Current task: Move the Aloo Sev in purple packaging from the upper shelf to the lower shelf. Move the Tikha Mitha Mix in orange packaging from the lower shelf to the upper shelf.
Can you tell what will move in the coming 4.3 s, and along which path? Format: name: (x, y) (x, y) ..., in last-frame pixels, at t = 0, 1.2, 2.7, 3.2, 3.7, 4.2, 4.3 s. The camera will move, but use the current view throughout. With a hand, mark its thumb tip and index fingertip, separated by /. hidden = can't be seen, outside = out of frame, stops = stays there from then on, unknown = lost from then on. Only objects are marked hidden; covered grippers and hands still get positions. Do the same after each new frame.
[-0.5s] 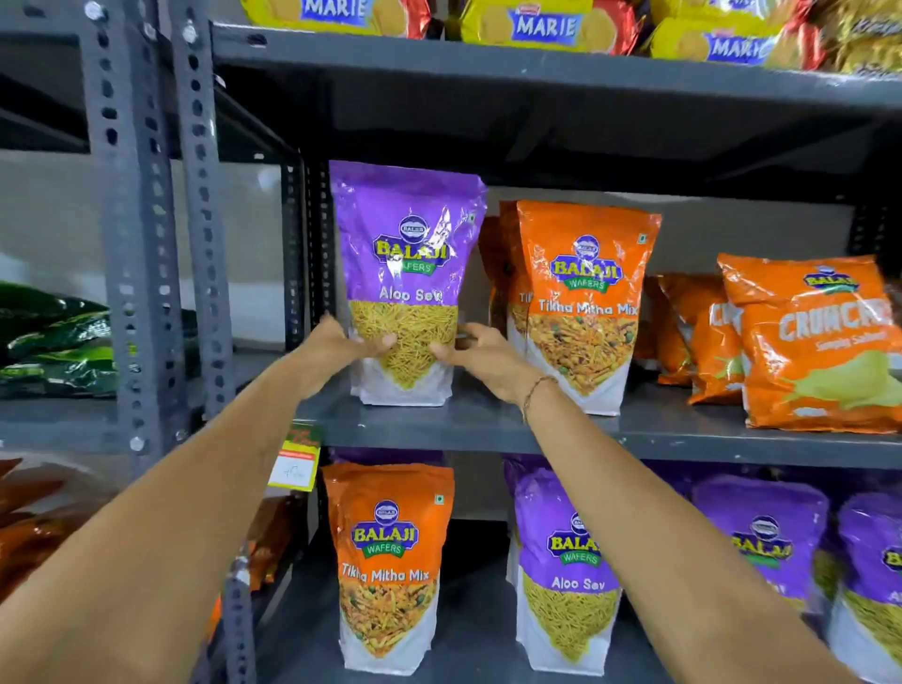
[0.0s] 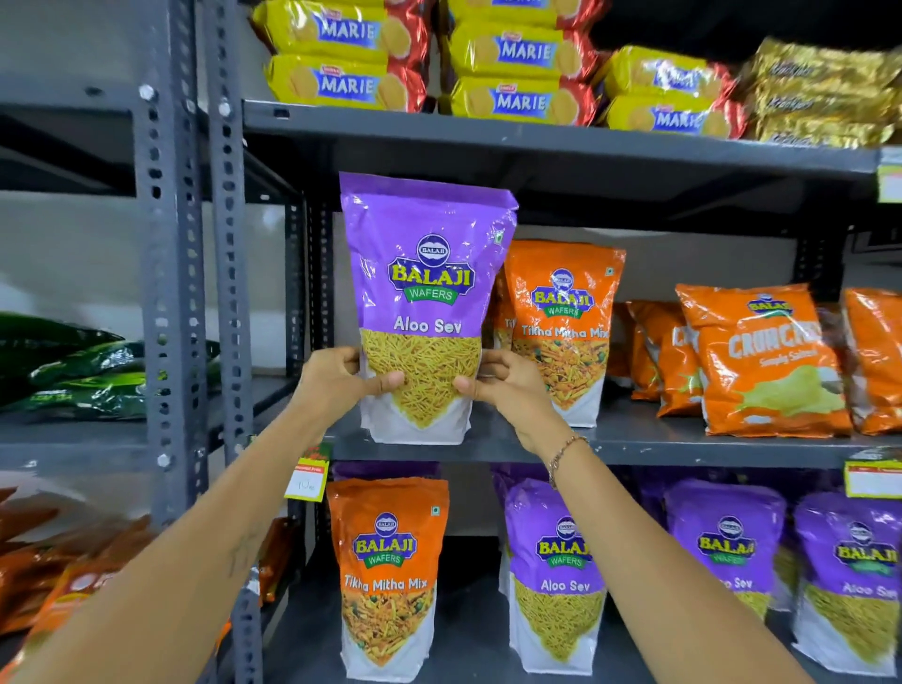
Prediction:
purple Balaji Aloo Sev pouch: (424, 310) (540, 596) (475, 569) stops
orange Balaji Tikha Mitha Mix pouch: (388, 578) (388, 578) (387, 562) (378, 602) (393, 395) (398, 294) (400, 303)
left hand: (407, 378)/(394, 362) (513, 677)/(500, 630) (375, 643)/(336, 600) outside/(330, 659) (360, 512)/(352, 480) (374, 377)/(359, 374) (377, 381)/(362, 378)
right hand: (455, 384)/(469, 363) outside/(586, 650) (394, 639)/(445, 587) outside/(407, 640) (418, 507)/(437, 464) (423, 373)/(437, 352) (423, 376)/(436, 356)

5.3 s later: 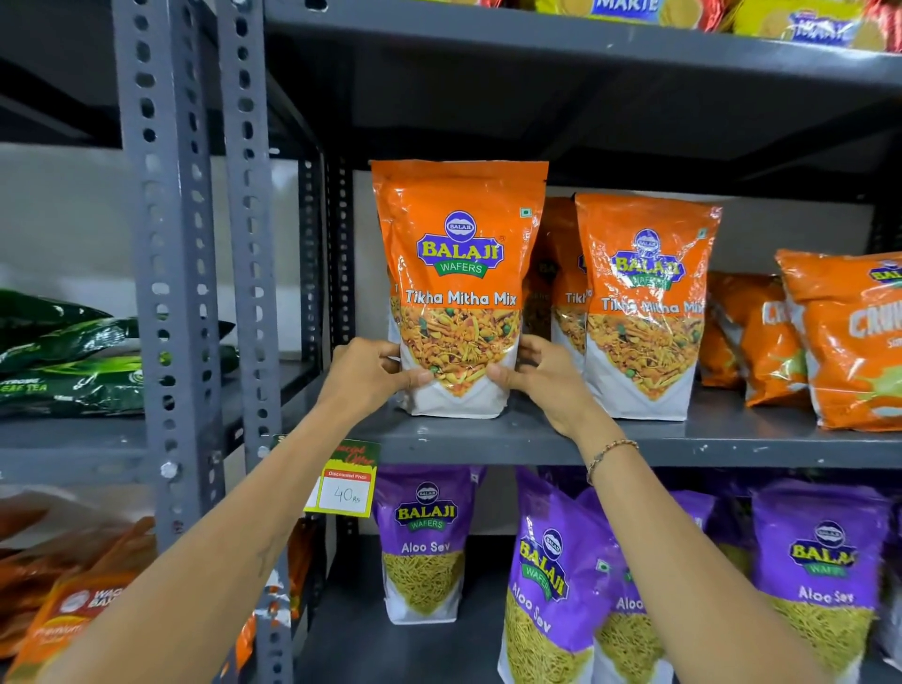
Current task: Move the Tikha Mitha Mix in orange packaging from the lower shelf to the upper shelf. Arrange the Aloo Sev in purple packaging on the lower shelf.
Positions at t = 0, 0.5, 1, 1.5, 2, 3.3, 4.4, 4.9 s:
purple Balaji Aloo Sev pouch: (555, 587) (555, 587) (558, 596) (553, 578) (458, 591) (435, 573) stops
orange Balaji Tikha Mitha Mix pouch: (458, 288) (456, 289) (452, 391) stops
purple Balaji Aloo Sev pouch: (634, 598) (634, 598) (634, 598) (634, 598) (634, 598) (634, 598) (649, 572) (662, 574)
left hand: (435, 375)/(421, 371) (422, 386)/(398, 366) (538, 675)/(527, 619) (510, 675)/(503, 598) outside/(423, 625) (402, 680)/(393, 627) outside/(579, 635) (628, 672)/(584, 642)
right hand: (486, 370)/(497, 344) (493, 369)/(520, 338) (572, 654)/(591, 654) outside/(579, 668) outside/(485, 644) (461, 682)/(465, 632) outside/(658, 626) (657, 674)/(657, 624)

